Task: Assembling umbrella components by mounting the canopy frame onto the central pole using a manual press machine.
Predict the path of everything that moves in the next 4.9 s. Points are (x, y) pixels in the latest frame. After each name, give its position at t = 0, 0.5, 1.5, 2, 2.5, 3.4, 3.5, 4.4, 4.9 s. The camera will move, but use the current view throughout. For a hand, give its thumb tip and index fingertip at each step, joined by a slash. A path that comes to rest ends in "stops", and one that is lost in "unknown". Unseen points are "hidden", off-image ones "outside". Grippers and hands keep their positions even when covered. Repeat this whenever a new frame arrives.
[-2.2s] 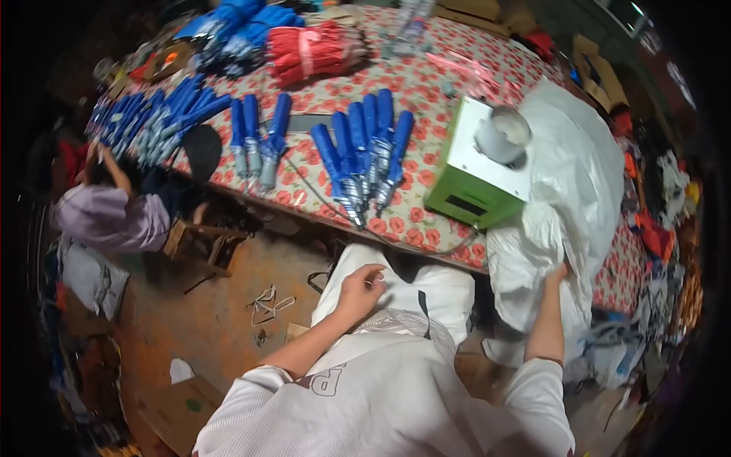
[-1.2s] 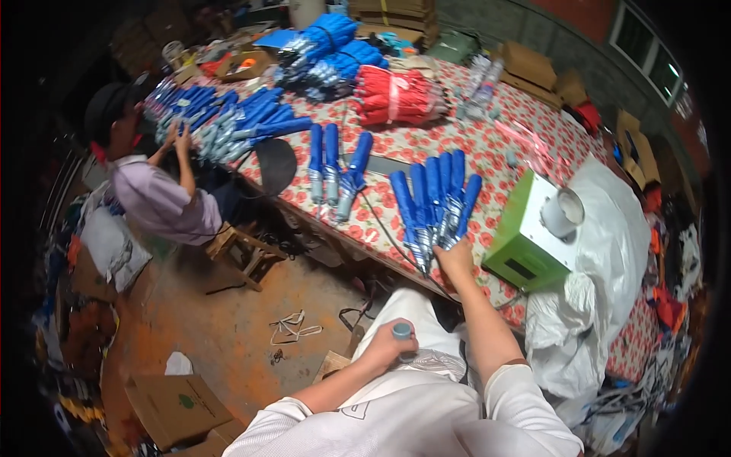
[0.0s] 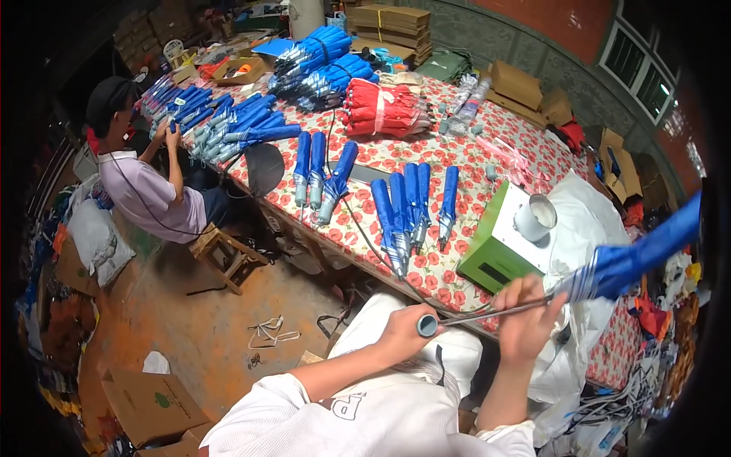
blue folding umbrella: (628, 263) (625, 338) (650, 268) (616, 240) (615, 267) (617, 265) (634, 257) (677, 156) (605, 230)
grey plastic umbrella handle: (427, 326) (437, 340) (451, 337) (444, 323) (430, 325) (444, 321) (483, 284) (544, 221) (445, 342)
left hand: (440, 335)/(436, 327) (447, 348)/(444, 337) (461, 349)/(462, 336) (453, 333)/(451, 323) (446, 332)/(442, 326) (461, 330)/(459, 309) (474, 328)/(472, 295) (455, 329)/(459, 306) (454, 335)/(460, 349)
right hand: (568, 285)/(541, 288) (566, 344)/(533, 355) (520, 322)/(516, 317) (497, 303)/(494, 301) (476, 298)/(485, 311) (552, 289)/(538, 316) (579, 269)/(563, 300) (637, 161)/(634, 183) (568, 273)/(557, 300)

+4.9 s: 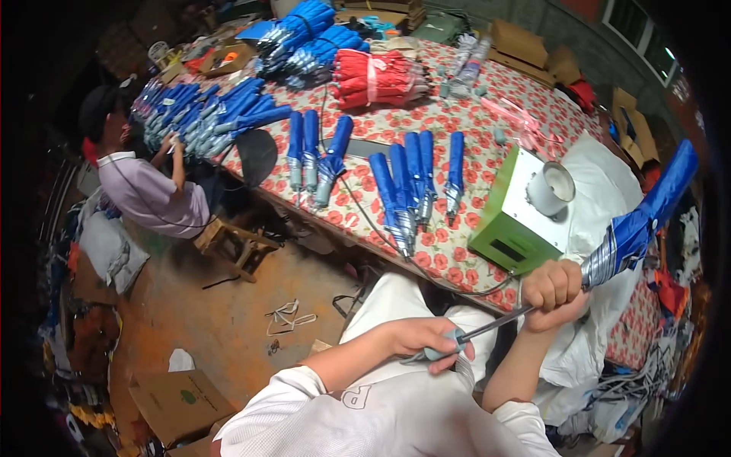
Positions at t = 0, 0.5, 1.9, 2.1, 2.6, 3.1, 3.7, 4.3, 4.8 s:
blue folding umbrella: (634, 228) (639, 297) (608, 212) (520, 243) (511, 292) (397, 227) (385, 158) (539, 226) (515, 200)
grey plastic umbrella handle: (445, 344) (457, 317) (450, 316) (442, 311) (418, 315) (384, 296) (393, 248) (436, 305) (440, 313)
left hand: (454, 338)/(463, 349) (465, 331)/(463, 320) (479, 329)/(476, 321) (483, 329)/(479, 319) (445, 335)/(443, 321) (412, 311)/(409, 308) (429, 257)/(422, 243) (462, 328)/(468, 311) (471, 332)/(479, 312)
right hand: (585, 271)/(572, 300) (579, 315)/(562, 335) (580, 283)/(574, 269) (509, 304)/(507, 287) (610, 309)/(626, 256) (496, 336)/(499, 309) (447, 345)/(451, 326) (535, 279)/(534, 273) (531, 291)/(518, 302)

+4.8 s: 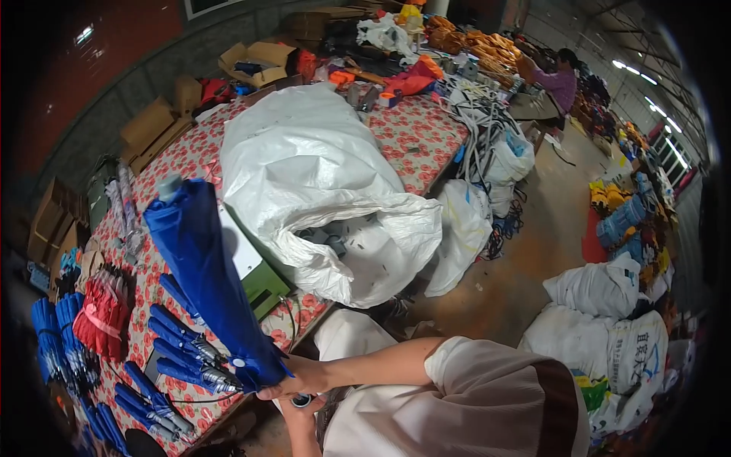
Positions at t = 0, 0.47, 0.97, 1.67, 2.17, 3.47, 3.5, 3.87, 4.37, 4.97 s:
blue folding umbrella: (215, 286) (287, 246) (206, 371) (164, 398) stops
blue folding umbrella: (192, 375) (192, 375) (192, 375) (192, 375) (192, 375) (192, 375) (192, 375) (206, 364) (198, 380) (269, 307)
grey plastic umbrella handle: (302, 400) (293, 404) (275, 418) (191, 428) stops
grey plastic umbrella handle: hidden hidden hidden hidden hidden outside outside (272, 447) (252, 432) (281, 428)
left hand: (319, 398)/(301, 384) (304, 405)/(294, 402) (277, 419)/(270, 415) (302, 379)/(293, 365) (364, 359)/(361, 347) (294, 454)/(283, 456) (295, 455)/outside (278, 442)/(274, 444) (261, 420)/(258, 423) (294, 415)/(277, 416)
right hand: (259, 395)/(276, 393) (253, 391)/(247, 388) (300, 426)/(287, 409) (365, 260)/(365, 259) (333, 247)/(332, 241) (236, 412)/(237, 401) (232, 409)/(236, 398) (237, 415)/(241, 410) (222, 385)/(235, 392) (278, 417)/(269, 407)

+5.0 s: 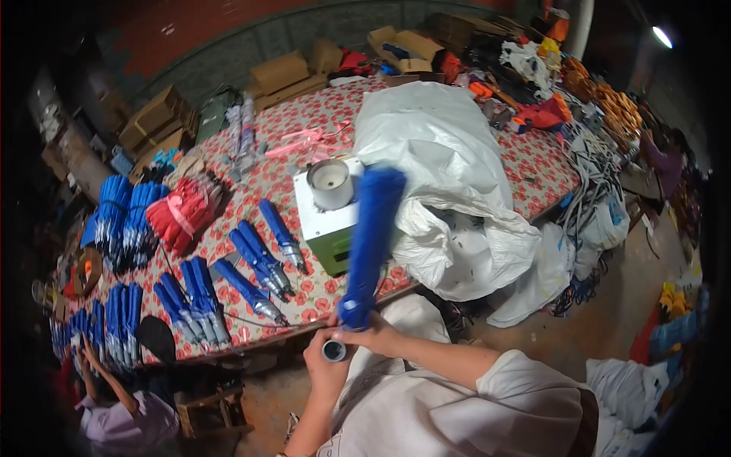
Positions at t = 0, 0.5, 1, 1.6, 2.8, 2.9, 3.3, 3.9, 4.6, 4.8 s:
blue folding umbrella: (369, 249) (492, 176) (559, 280) (518, 200) (463, 76) (410, 6) (333, 1) (441, 88) (457, 151) (441, 150)
grey plastic umbrella handle: (333, 351) (344, 348) (351, 350) (351, 342) (285, 282) (280, 243) (297, 193) (359, 324) (352, 330) (353, 334)
left hand: (352, 344)/(338, 337) (359, 342)/(345, 344) (358, 343)/(347, 344) (351, 341)/(341, 341) (403, 344)/(368, 313) (406, 349)/(380, 316) (383, 339)/(368, 313) (356, 334)/(344, 316) (355, 332)/(345, 329) (353, 331)/(342, 328)
right hand: (337, 339)/(332, 327) (419, 271)/(397, 299) (392, 355)/(374, 362) (352, 326)/(357, 327) (449, 126)/(389, 199) (411, 48)/(364, 127) (325, 39)/(314, 89) (349, 183)/(357, 271) (367, 268)/(339, 271) (327, 280)/(321, 295)

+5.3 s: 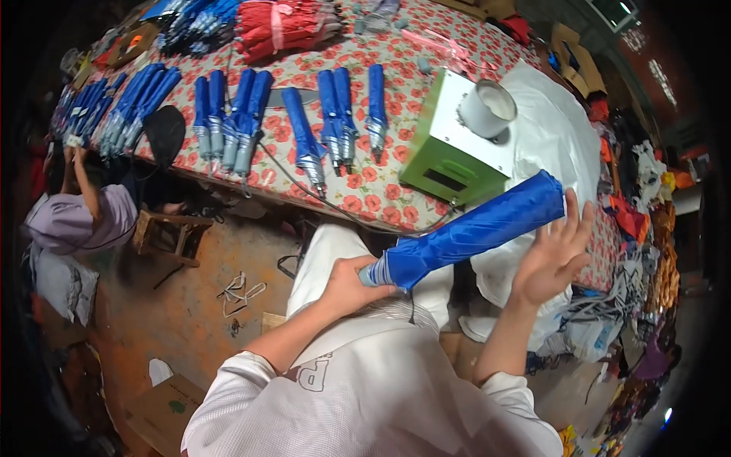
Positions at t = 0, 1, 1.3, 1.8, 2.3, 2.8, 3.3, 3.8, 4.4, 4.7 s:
blue folding umbrella: (468, 234) (272, 114) (270, 124) stops
blue folding umbrella: (304, 137) (304, 137) (304, 137) (304, 137) (304, 137) (304, 137) (317, 140) (613, 185) (604, 301) (585, 273)
grey plastic umbrella handle: (371, 274) (250, 150) (247, 164) stops
grey plastic umbrella handle: hidden hidden hidden (562, 257) (388, 257) (279, 238) (291, 239) (360, 282) (368, 279) (371, 278)
left hand: (386, 287)/(382, 270) (266, 157)/(255, 146) (336, 233)/(335, 217) (417, 255)/(421, 244) (386, 263)/(396, 231) (287, 257)/(287, 231) (312, 237)/(298, 228) (389, 280)/(373, 271) (388, 286)/(382, 271) (389, 283)/(385, 269)
right hand: (583, 255)/(577, 202) (530, 241)/(531, 243) (523, 215)/(525, 214) (551, 264)/(563, 262) (390, 269)/(393, 246) (287, 207)/(304, 201) (298, 189)/(301, 189) (543, 202)/(501, 196) (499, 298)/(454, 310) (422, 268)/(425, 290)

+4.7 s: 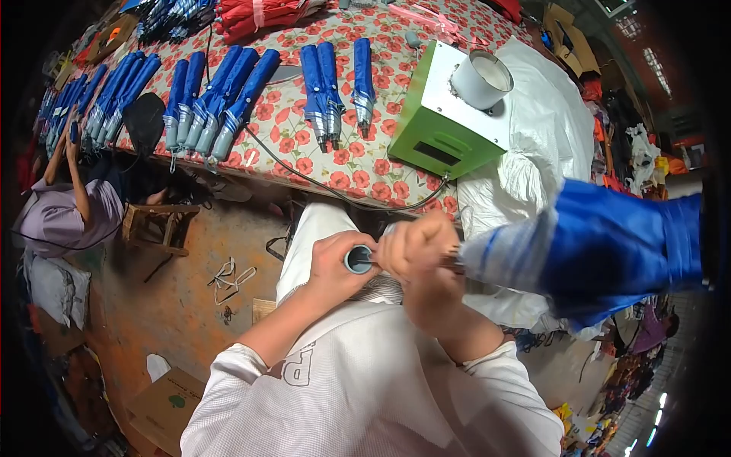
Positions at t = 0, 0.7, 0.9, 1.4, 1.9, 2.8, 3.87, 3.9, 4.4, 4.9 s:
blue folding umbrella: (588, 251) (590, 256) (600, 232) (623, 195) hidden (675, 137) (619, 213) (619, 219) (596, 113) (503, 142)
grey plastic umbrella handle: (359, 259) (362, 245) (369, 253) (388, 245) (536, 67) (467, 196) (404, 246) (403, 247) (401, 241) (390, 233)
left hand: (378, 263)/(373, 249) (382, 252)/(375, 239) (391, 259)/(382, 244) (415, 262)/(405, 225) (426, 282)/(436, 254) (415, 228)/(412, 200) (419, 248)/(413, 242) (418, 246)/(413, 241) (418, 256)/(410, 249) (413, 248)/(407, 241)
right hand: (417, 250)/(420, 273) (398, 280)/(414, 244) (468, 271)/(452, 241) (575, 208)/(504, 247) unknown

